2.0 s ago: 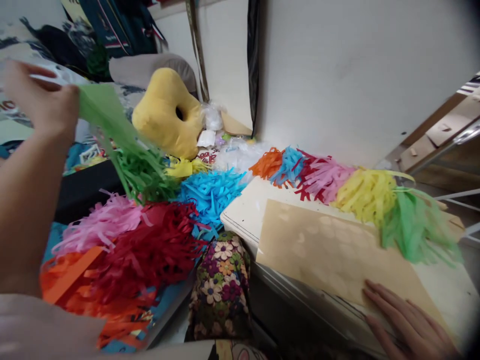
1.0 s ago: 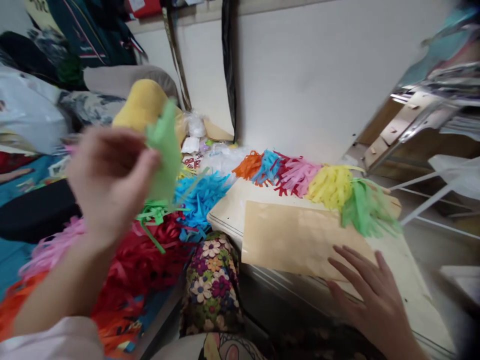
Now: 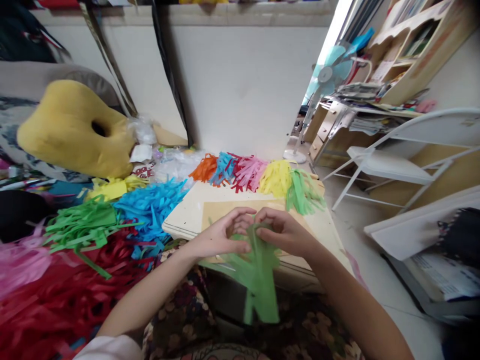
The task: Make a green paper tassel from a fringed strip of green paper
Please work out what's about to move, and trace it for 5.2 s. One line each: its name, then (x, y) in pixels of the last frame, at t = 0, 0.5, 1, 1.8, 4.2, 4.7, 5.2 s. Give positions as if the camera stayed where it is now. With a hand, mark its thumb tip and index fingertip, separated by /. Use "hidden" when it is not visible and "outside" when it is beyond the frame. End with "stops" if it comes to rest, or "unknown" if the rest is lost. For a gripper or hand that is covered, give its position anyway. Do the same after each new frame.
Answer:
green fringed paper strip: (259, 265) (238, 272) (247, 266) (251, 255) (206, 219) (206, 212) (251, 218)
left hand: (251, 250)/(257, 214) (238, 237)/(230, 240) (241, 234)/(235, 235) (222, 232)/(228, 232) (195, 228)/(203, 219) (195, 220)/(199, 212) (207, 206)/(205, 196)
right hand: (255, 230)/(257, 229) (275, 290)/(248, 278) unknown

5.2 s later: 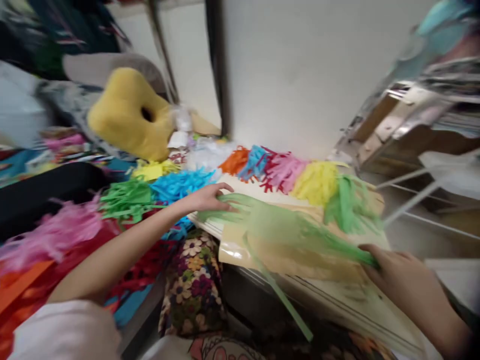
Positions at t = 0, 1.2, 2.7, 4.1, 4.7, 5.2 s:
green fringed paper strip: (281, 228) (307, 234) (286, 236) (284, 238) stops
left hand: (235, 206)/(233, 193) (286, 245)/(297, 222) (285, 232)/(275, 234) (278, 224)/(265, 232) (270, 225)/(259, 230) (270, 223)/(258, 228)
right hand: (368, 266)/(367, 256) (405, 278)/(395, 272) (289, 246)/(282, 239) (299, 244)/(304, 251) (311, 243)/(319, 253) (310, 242)/(319, 255)

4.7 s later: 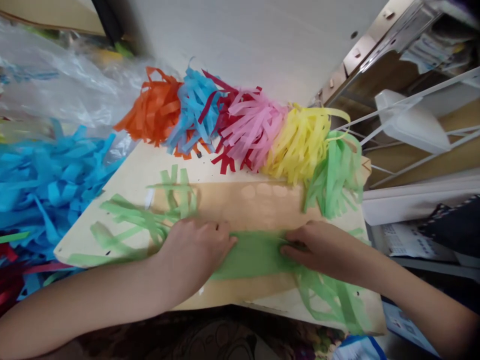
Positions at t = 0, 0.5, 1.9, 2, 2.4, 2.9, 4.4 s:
green fringed paper strip: (255, 254) (254, 253) (270, 255) (263, 255) (251, 280) (259, 286) (257, 278)
left hand: (230, 235)/(213, 243) (229, 232)/(212, 241) (260, 301)/(265, 263) (246, 297)/(251, 263) (240, 317)/(244, 309) (238, 288)/(228, 294) (246, 279)/(249, 269)
right hand: (288, 246)/(297, 257) (286, 244)/(296, 257) (252, 324)/(274, 249) (253, 332)/(272, 252) (259, 317)/(259, 291) (278, 297)/(280, 303) (237, 319)/(261, 265)

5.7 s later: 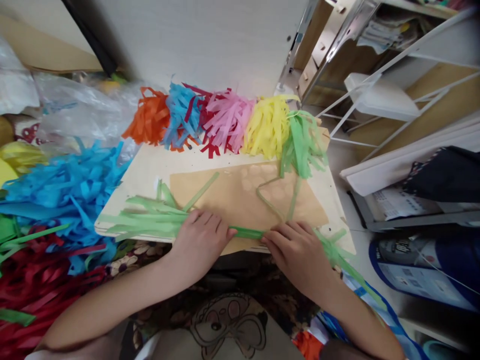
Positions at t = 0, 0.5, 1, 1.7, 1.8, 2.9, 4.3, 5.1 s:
left hand: (233, 227)/(220, 234) (233, 222)/(219, 227) (235, 224)/(233, 224) (231, 239)/(238, 234) (234, 237)/(237, 234) (226, 238)/(231, 234) (233, 250)/(239, 239) (232, 241)/(228, 239)
right hand: (266, 236)/(269, 243) (272, 238)/(279, 243) (269, 232)/(267, 235) (272, 249)/(270, 231) (266, 246)/(265, 231) (258, 236)/(260, 241) (267, 249)/(260, 235) (282, 246)/(271, 234)

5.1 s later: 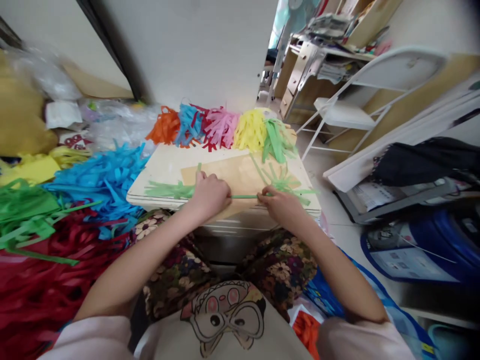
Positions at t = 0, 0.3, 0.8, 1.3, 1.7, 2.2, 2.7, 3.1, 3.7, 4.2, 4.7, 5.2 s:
green fringed paper strip: (244, 197) (245, 198) (247, 187) (274, 254) (251, 313) (231, 308) (241, 280) (244, 282) (245, 274) (247, 284) (248, 297) (255, 305)
left hand: (229, 197)/(226, 200) (229, 192)/(228, 196) (228, 184)/(229, 184) (238, 259)/(258, 253) (221, 333)/(264, 327) (228, 276)/(248, 238) (243, 251)/(239, 239) (245, 254)/(242, 234) (236, 241)/(240, 234) (240, 246)/(241, 240) (244, 241)/(244, 234) (239, 237)/(241, 241)
right hand: (265, 202)/(258, 198) (263, 200)/(264, 202) (268, 189)/(265, 188) (308, 241)/(303, 247) (296, 297)/(289, 303) (251, 263)/(253, 263) (247, 249)/(240, 246) (249, 246)/(244, 244) (247, 237)/(242, 234) (246, 234)/(243, 237) (247, 240)/(247, 244) (249, 248)/(250, 254)

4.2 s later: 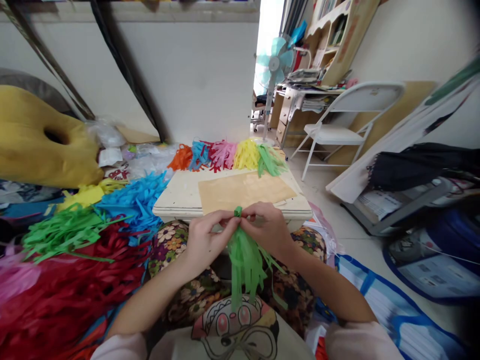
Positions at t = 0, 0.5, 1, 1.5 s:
green fringed paper strip: (244, 250) (245, 259) (250, 266) (241, 258)
left hand: (236, 222)/(237, 219) (239, 217)/(239, 215) (236, 216)/(237, 220) (224, 225)/(229, 225)
right hand: (241, 217)/(239, 218) (243, 221)/(243, 224) (245, 228)/(246, 233) (233, 232)/(229, 229)

